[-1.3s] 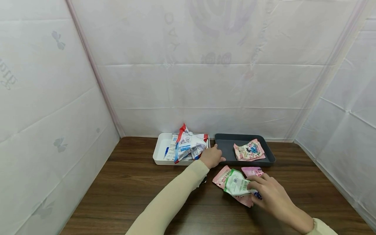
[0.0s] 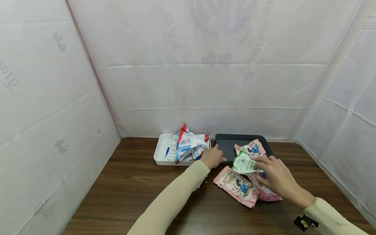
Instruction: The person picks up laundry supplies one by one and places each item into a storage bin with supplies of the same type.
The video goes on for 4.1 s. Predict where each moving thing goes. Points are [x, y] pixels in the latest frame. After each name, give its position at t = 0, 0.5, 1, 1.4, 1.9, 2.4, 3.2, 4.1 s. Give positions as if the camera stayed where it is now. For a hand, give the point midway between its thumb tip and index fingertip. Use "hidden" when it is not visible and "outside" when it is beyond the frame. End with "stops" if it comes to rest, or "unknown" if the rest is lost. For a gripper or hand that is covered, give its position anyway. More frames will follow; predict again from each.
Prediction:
green and white detergent pouch: [248, 166] [249, 160] [248, 155] [247, 152] [246, 149] [244, 146] [240, 144] [235, 144]
right hand: [252, 173] [252, 168] [251, 162] [249, 159] [248, 155] [247, 153] [242, 148] [235, 148]

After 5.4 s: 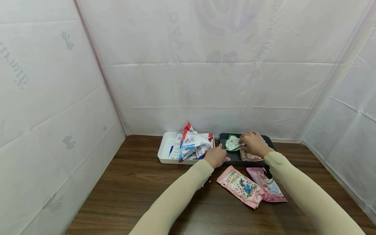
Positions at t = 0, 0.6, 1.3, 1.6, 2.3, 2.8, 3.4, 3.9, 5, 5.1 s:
right hand: [236, 147] [235, 147] [235, 146] [235, 147] [234, 145] [234, 146] [235, 145] [238, 148] [236, 162] [236, 164]

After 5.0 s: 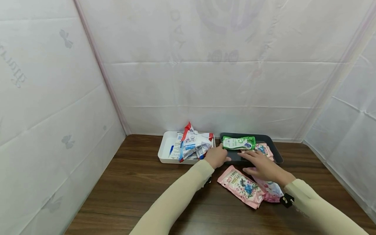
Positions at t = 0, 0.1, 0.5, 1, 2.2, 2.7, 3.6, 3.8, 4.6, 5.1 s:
right hand: [237, 162] [237, 164] [236, 171] [233, 181] [233, 191] [233, 191] [234, 190] [234, 190] stops

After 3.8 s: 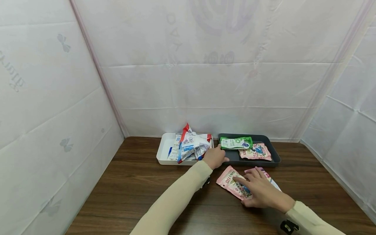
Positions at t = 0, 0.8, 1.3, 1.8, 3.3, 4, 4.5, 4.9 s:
light pink floral detergent pouch: [240, 186] [241, 186] [241, 185] [242, 183] [248, 174] [252, 165] [253, 161] [252, 156]
right hand: [233, 190] [235, 189] [235, 189] [237, 188] [249, 182] [252, 174] [253, 169] [251, 165]

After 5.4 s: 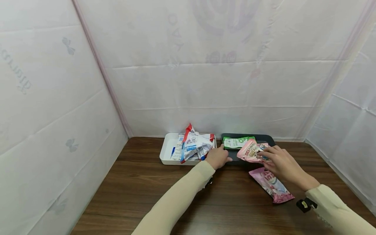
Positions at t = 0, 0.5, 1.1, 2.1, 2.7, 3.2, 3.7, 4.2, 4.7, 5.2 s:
light pink floral detergent pouch: [256, 153] [255, 149] [255, 145] [257, 141] [258, 141] [258, 141] [258, 143] stops
right hand: [256, 161] [256, 157] [257, 151] [257, 147] stops

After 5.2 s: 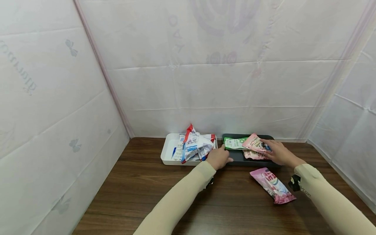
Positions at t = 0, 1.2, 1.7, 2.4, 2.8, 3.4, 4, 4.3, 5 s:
right hand: [259, 147] [259, 150] [259, 150] [259, 151] [259, 152] [260, 156] [260, 163] [261, 167] [259, 174]

